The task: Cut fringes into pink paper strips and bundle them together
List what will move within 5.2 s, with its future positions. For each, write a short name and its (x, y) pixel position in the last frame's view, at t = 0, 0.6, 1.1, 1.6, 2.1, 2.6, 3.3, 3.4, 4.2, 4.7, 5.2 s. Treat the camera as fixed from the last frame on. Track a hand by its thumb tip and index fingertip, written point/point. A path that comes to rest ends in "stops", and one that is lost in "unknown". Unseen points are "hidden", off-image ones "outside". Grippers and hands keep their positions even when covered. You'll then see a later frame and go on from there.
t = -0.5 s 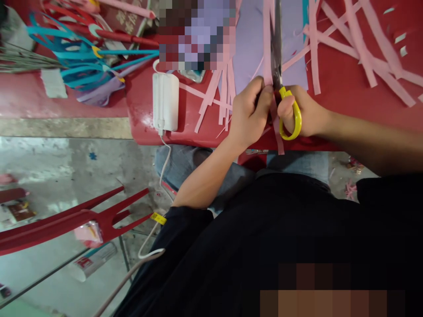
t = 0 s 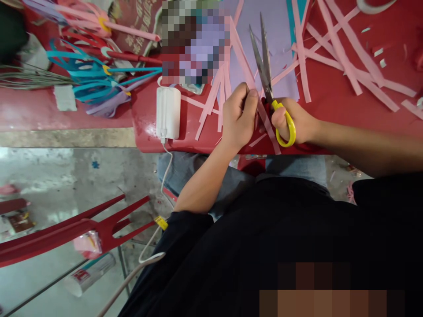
yellow-handled scissors: (271, 99) (269, 106) (268, 109) (273, 98) (307, 70) (299, 75) (295, 77) (295, 77) (277, 96) (267, 112) (271, 101)
pink paper strip: (253, 86) (242, 80) (248, 85) (260, 91) (271, 101) (268, 104) (265, 105) (265, 104) (234, 92) (231, 90) (258, 98)
left hand: (257, 85)/(248, 109) (248, 77)/(242, 104) (259, 85)/(246, 111) (269, 93)/(256, 117) (271, 111)/(263, 124) (268, 93)/(260, 111) (270, 93)/(258, 108) (269, 93)/(257, 108) (232, 71)/(234, 96) (227, 72)/(230, 91) (264, 94)/(259, 107)
right hand: (266, 118)/(283, 124) (265, 128)/(280, 127) (261, 129)/(280, 127) (259, 120)/(275, 124) (263, 97)/(278, 107) (261, 100)/(276, 111) (259, 106)/(271, 113) (261, 106)/(270, 112) (261, 116)/(269, 128) (260, 133)/(275, 135) (263, 124)/(275, 127)

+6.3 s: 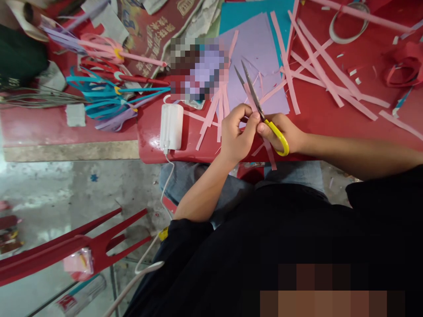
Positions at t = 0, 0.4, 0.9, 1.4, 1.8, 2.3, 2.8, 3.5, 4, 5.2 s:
left hand: (260, 111)/(256, 125) (258, 111)/(256, 124) (259, 110)/(255, 124) (259, 112)/(254, 125) (259, 110)/(252, 124) (260, 112)/(253, 125) (261, 111)/(254, 124) (257, 112)/(254, 124) (252, 115)/(254, 121) (260, 111)/(255, 122)

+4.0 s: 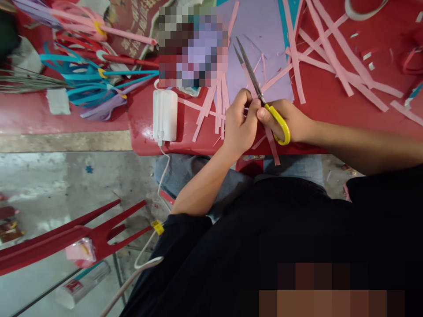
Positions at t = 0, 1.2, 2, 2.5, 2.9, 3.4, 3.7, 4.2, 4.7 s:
left hand: (253, 102)/(255, 110) (263, 97)/(257, 111) (262, 93)/(258, 111) (262, 99)/(258, 111) (263, 95)/(255, 112) stops

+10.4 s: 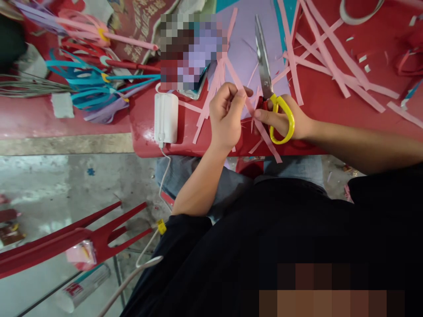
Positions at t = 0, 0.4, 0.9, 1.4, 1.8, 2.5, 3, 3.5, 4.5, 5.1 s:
yellow-handled scissors: (269, 95) (275, 91) (286, 70) (297, 61) (299, 58) (296, 37) (304, 26) (284, 70) (293, 45) (291, 45)
pink paper strip: (250, 106) (250, 105) (218, 89) (218, 89) (218, 89) (218, 89) (218, 89) (218, 89) hidden hidden
pink paper strip: (291, 53) (291, 53) (291, 53) (291, 53) (291, 53) (291, 53) (284, 34) (245, 99) (204, 80) (209, 70)
left hand: (243, 85)/(241, 106) (242, 87)/(240, 104) (217, 62)/(213, 59) (248, 144)/(251, 146) (250, 145)/(250, 150) (255, 146)/(250, 149) (261, 138)/(260, 134) (250, 99)/(252, 96) (217, 90)/(213, 54) (195, 80)/(195, 64)
right hand: (250, 115)/(278, 121) (246, 118)/(270, 122) (257, 90)/(264, 112) (265, 78)/(270, 103) (269, 75)/(274, 98) (290, 63)/(302, 56) (287, 49)/(305, 49) (252, 104)/(274, 98) (281, 69)/(296, 62) (287, 64)/(300, 58)

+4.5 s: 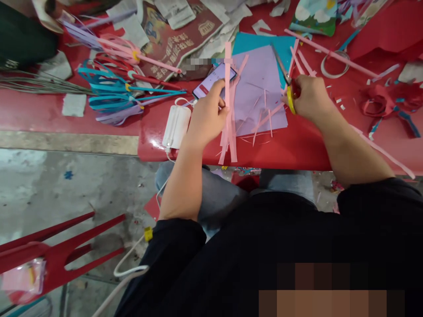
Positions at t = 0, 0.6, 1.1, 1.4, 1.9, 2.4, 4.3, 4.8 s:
yellow-handled scissors: (290, 85) (288, 85) (320, 74) (306, 88) (285, 116) (284, 124) (265, 132) (263, 136)
pink paper strip: (229, 101) (240, 96) stops
pink paper strip: hidden hidden (288, 94) (271, 117) (263, 112) (257, 117) (215, 94) (210, 92)
left hand: (229, 109)/(231, 84) (215, 100)/(218, 89) (243, 117)/(251, 112) (270, 129)/(271, 125) (262, 116)/(260, 122) (259, 113)/(256, 118) (230, 106)/(222, 98) (227, 99)/(218, 97)
right hand: (280, 100)/(291, 97) (284, 97)/(294, 94) (285, 86)/(307, 89) (271, 107)/(289, 113) (260, 131)/(275, 126) (260, 132)/(275, 126) (263, 152)/(263, 140) (263, 153)/(261, 145)

